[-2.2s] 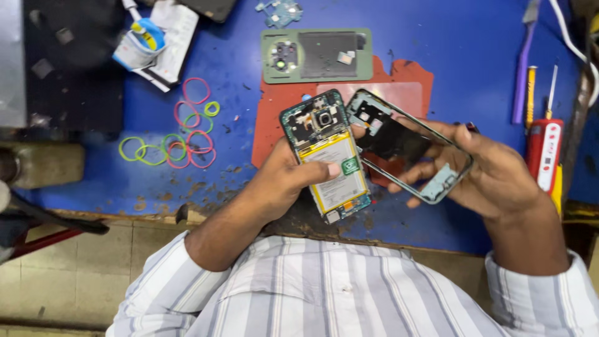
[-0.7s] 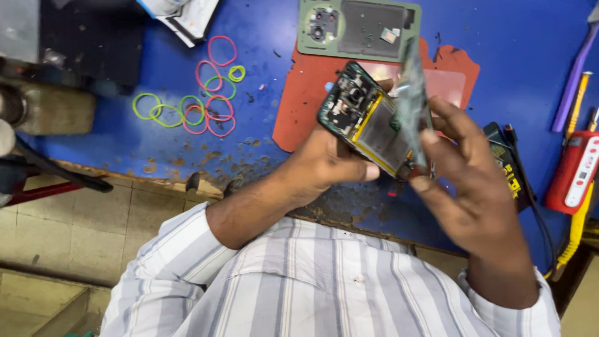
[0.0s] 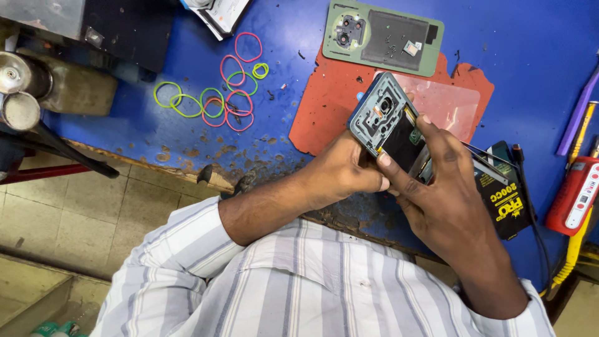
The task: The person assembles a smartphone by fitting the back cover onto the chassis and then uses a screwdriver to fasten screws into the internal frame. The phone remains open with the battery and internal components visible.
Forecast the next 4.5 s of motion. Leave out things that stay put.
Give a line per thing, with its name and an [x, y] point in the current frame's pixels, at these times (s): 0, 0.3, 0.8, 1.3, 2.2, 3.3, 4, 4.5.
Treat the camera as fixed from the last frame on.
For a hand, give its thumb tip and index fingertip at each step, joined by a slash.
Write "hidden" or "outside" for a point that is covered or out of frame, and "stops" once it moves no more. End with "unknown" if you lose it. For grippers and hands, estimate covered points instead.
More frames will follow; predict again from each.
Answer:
smartphone chassis with battery and screen: [391, 131] [399, 129] [412, 130] [439, 154] [413, 149] [349, 118] [395, 128] [429, 167]
gray-green phone inner frame: [397, 129] [403, 129] [425, 77] [442, 150] [415, 142] [355, 107] [396, 126] [430, 164]
left hand: [383, 180]/[405, 141] [386, 185]/[415, 137] [398, 105]/[406, 77] [396, 146]/[433, 128] [385, 146]/[404, 110] [350, 127]/[352, 115] [351, 107]/[352, 48] [379, 160]/[431, 147]
right hand: [393, 191]/[377, 158] [417, 175]/[399, 157] [417, 176]/[443, 125] [462, 169]/[487, 151] [428, 165]/[449, 165] [407, 168]/[425, 159] [453, 165]/[471, 152] [441, 183]/[480, 164]

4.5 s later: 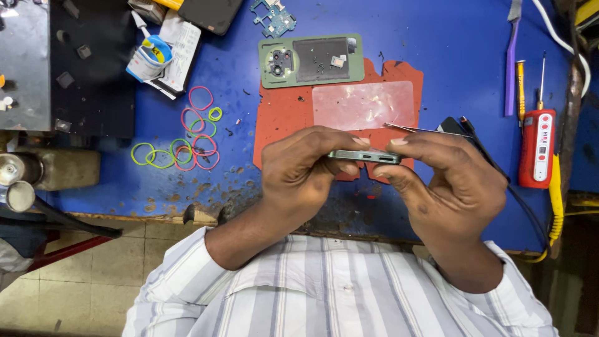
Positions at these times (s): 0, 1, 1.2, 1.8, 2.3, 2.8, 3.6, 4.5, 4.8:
smartphone chassis with battery and screen: [365, 158] [368, 160] [366, 156] [357, 157] [325, 148] [306, 150] [287, 152] [266, 150] [256, 149]
gray-green phone inner frame: [365, 155] [368, 158] [366, 154] [359, 155] [326, 145] [306, 149] [287, 150] [266, 146] [256, 146]
left hand: [329, 162]/[360, 141] [362, 164]/[359, 149] [354, 158]/[353, 142] [354, 160]/[354, 143] [323, 152]/[320, 135] [292, 150]/[283, 140] [236, 142]/[233, 130] [289, 159]/[291, 128] [278, 152]/[276, 122]
right hand: [377, 169]/[402, 145] [366, 162]/[382, 146] [370, 167]/[389, 140] [376, 164]/[391, 156] [348, 156]/[359, 150] [345, 157]/[352, 157] [329, 178]/[341, 159] [359, 50]/[356, 38] [338, 62]/[336, 47]

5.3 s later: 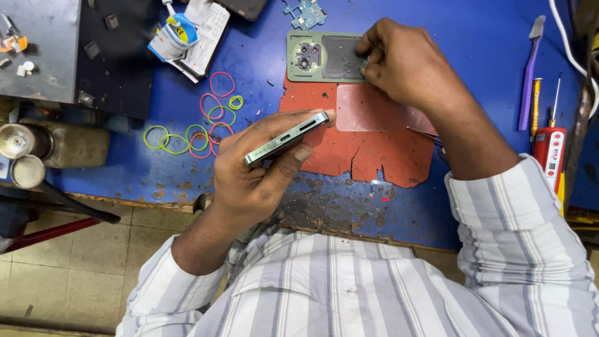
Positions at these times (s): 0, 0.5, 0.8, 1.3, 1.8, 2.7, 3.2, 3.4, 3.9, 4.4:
smartphone chassis with battery and screen: [286, 139] [307, 142] [335, 152] [323, 151] [360, 179] [368, 181] [371, 196] [369, 196] [369, 193] [363, 195]
gray-green phone inner frame: [286, 137] [307, 139] [335, 151] [323, 149] [360, 176] [368, 178] [371, 194] [369, 194] [370, 191] [363, 193]
small SIM card tray: [384, 65] [409, 71] [426, 75] [417, 77] [399, 180] hidden hidden hidden hidden hidden
left hand: [311, 147]/[312, 115] [325, 150]/[331, 119] [327, 159]/[355, 126] [325, 158]/[346, 129] [360, 178]/[386, 152] [368, 187]/[397, 155] [369, 187]/[405, 162] [370, 188]/[401, 163] [375, 195]/[404, 169] [373, 203]/[398, 172]
right hand: [368, 70]/[367, 48] [381, 67]/[386, 55] [422, 78]/[432, 67] [423, 75]/[423, 61] [405, 177]/[423, 170] [382, 194]/[405, 177] [380, 200]/[402, 184] [378, 202]/[399, 186] [385, 198]/[405, 180] [371, 202]/[389, 186]

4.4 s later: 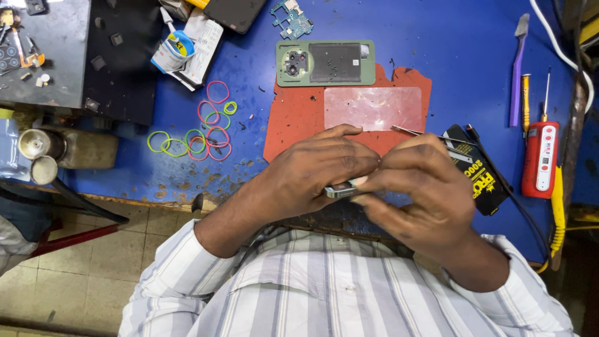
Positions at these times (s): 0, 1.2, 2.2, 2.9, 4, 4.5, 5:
smartphone chassis with battery and screen: [344, 190] [302, 121] [311, 116] [313, 123] [331, 143] [333, 149] [329, 139]
gray-green phone inner frame: [344, 188] [302, 121] [311, 116] [313, 123] [331, 143] [333, 149] [329, 139]
black charging cable: [489, 161] [489, 161] [404, 180] [394, 185] hidden hidden hidden
left hand: [358, 199]/[378, 167] [319, 141]/[323, 119] [326, 132]/[333, 103] [335, 142]/[342, 116] [356, 174]/[369, 160] [359, 179]/[372, 163] [350, 169]/[364, 155]
right hand: [353, 196]/[366, 178] [491, 158]/[493, 137] [375, 175]/[386, 166] [370, 185]/[381, 169] [374, 185]/[377, 168] [379, 185]/[378, 174] [374, 185]/[372, 167]

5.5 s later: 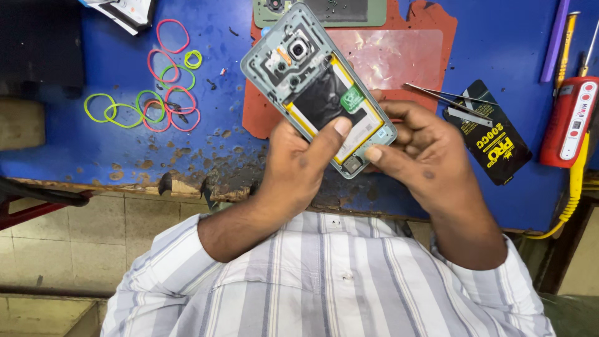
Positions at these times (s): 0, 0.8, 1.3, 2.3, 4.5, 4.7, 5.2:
smartphone chassis with battery and screen: [318, 92] [328, 93] [346, 87] [353, 99] [323, 115] stops
gray-green phone inner frame: [318, 92] [327, 92] hidden hidden [323, 115] stops
black charging cable: hidden hidden [412, 182] [388, 195] [423, 131] stops
yellow precision screwdriver: [566, 51] [566, 51] [566, 51] [566, 51] hidden outside outside
left hand: [343, 121]/[360, 102] [333, 119]/[351, 88] [347, 113]/[347, 98] [356, 128]/[356, 100] [333, 156]/[360, 118] [333, 143]/[359, 116] [332, 153]/[356, 125]
right hand: [374, 151]/[372, 112] [382, 150]/[390, 141] [393, 140]/[407, 108] [384, 151]/[405, 88] [572, 66]/outside [526, 36]/[550, 6] outside

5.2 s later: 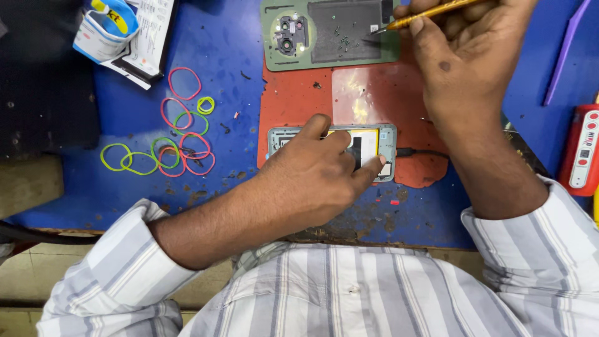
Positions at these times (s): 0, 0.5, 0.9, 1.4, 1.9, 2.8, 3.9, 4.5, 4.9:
yellow precision screwdriver: [435, 11] [473, 73] [453, 145] [447, 146] [447, 145] hidden [425, 153] hidden hidden
right hand: [422, 26]/outside [448, 84]/[513, 59] [434, 148]/[483, 144] [427, 150]/[475, 141] [427, 148]/[475, 143] [399, 165]/[410, 158] [395, 165]/[412, 159] [389, 166]/[402, 148] [383, 164]/[404, 149]

